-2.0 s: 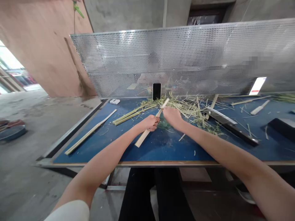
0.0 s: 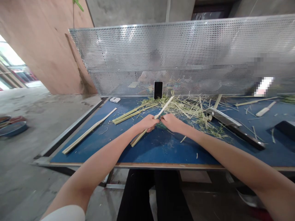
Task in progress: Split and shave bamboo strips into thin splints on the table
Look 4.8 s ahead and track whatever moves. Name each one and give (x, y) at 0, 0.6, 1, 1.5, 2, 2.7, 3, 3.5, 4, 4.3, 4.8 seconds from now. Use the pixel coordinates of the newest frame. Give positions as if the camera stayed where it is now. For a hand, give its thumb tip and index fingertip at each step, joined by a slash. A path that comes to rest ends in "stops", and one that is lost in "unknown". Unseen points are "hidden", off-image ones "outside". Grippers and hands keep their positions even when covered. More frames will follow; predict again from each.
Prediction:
right hand: (160, 119)/(164, 125) (167, 122)/(165, 123) (162, 118)/(166, 123) (161, 120)/(165, 124) (169, 120)/(167, 121) (161, 121)/(165, 124) (162, 120)/(165, 125) (164, 119)/(166, 123) (161, 121)/(165, 125) stops

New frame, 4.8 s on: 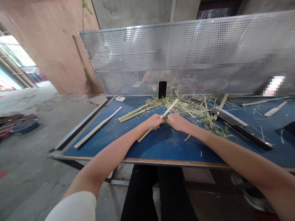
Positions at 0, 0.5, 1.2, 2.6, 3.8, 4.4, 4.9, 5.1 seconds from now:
flat pale bamboo strip: (159, 120) (159, 121) (154, 112) (155, 112) (160, 113) (159, 114) stops
small carving knife: (166, 118) (169, 114) (180, 105) (169, 111) (164, 115) stops
left hand: (163, 123)/(160, 122) (165, 124)/(160, 122) (159, 112)/(155, 116) (157, 116)/(153, 119) (160, 117)/(157, 121) stops
right hand: (166, 119)/(169, 124) (173, 117)/(172, 118) (179, 104)/(180, 111) (168, 112)/(172, 117) (164, 116)/(165, 116) (164, 116)/(165, 117) (166, 116)/(167, 117) (167, 115)/(167, 115)

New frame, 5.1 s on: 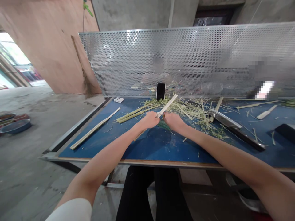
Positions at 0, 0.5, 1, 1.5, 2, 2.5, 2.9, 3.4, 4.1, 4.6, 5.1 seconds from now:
small carving knife: (163, 114) (165, 111) (163, 117) (163, 117) (163, 118) (165, 115) (163, 117) (162, 118) (163, 116) (163, 116) (167, 109)
right hand: (165, 117)/(165, 117) (171, 114)/(170, 114) (163, 117)/(165, 123) (165, 118)/(165, 120) (164, 119)/(165, 124) (168, 119)/(167, 120) (166, 118)/(166, 120) (166, 120)/(166, 122) (165, 117)/(166, 120) (166, 119)/(165, 119) (172, 115)/(171, 114)

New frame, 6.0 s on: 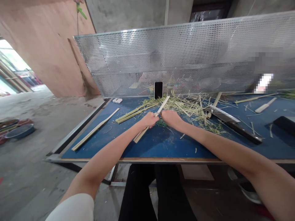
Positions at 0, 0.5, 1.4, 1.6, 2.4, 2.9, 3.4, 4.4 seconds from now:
small carving knife: (160, 114) (159, 114) (164, 109) (160, 113) (160, 114) (160, 114) (164, 109) (163, 108)

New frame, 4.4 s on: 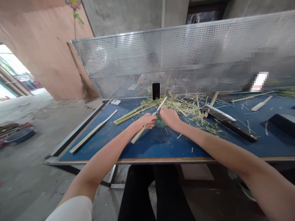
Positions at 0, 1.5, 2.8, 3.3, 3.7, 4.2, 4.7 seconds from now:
small carving knife: (160, 109) (160, 110) (156, 115) (156, 113) (177, 98) (174, 98) (173, 103)
left hand: (158, 121)/(151, 121) (153, 115)/(149, 120) (152, 117)/(148, 120) (152, 118)/(148, 119) (154, 120)/(148, 121) (153, 119)/(145, 121) (154, 124)/(144, 125)
right hand: (165, 114)/(163, 114) (159, 111)/(160, 117) (155, 115)/(161, 121) (156, 114)/(159, 120) (174, 100)/(176, 108) (174, 99)/(177, 108) (171, 102)/(175, 109)

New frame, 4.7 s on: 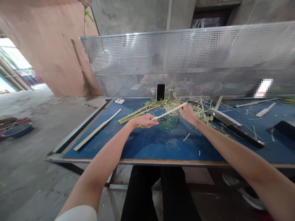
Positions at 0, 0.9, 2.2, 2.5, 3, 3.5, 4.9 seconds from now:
flat pale bamboo strip: (156, 118) (158, 126) (152, 115) (151, 116) (151, 116) (149, 117) (147, 117)
small carving knife: (179, 105) (176, 106) (181, 102) (176, 106) (173, 107) (179, 106) (177, 108)
left hand: (161, 125)/(151, 125) (161, 133)/(157, 138) (156, 116)/(150, 118) (156, 116)/(150, 119) (156, 117)/(150, 119) (155, 117)/(150, 120) (149, 119)/(147, 120)
right hand: (177, 104)/(180, 111) (173, 106)/(178, 113) (180, 101)/(182, 110) (176, 104)/(177, 113) (173, 108)/(172, 112) (178, 106)/(178, 111) (176, 108)/(182, 115)

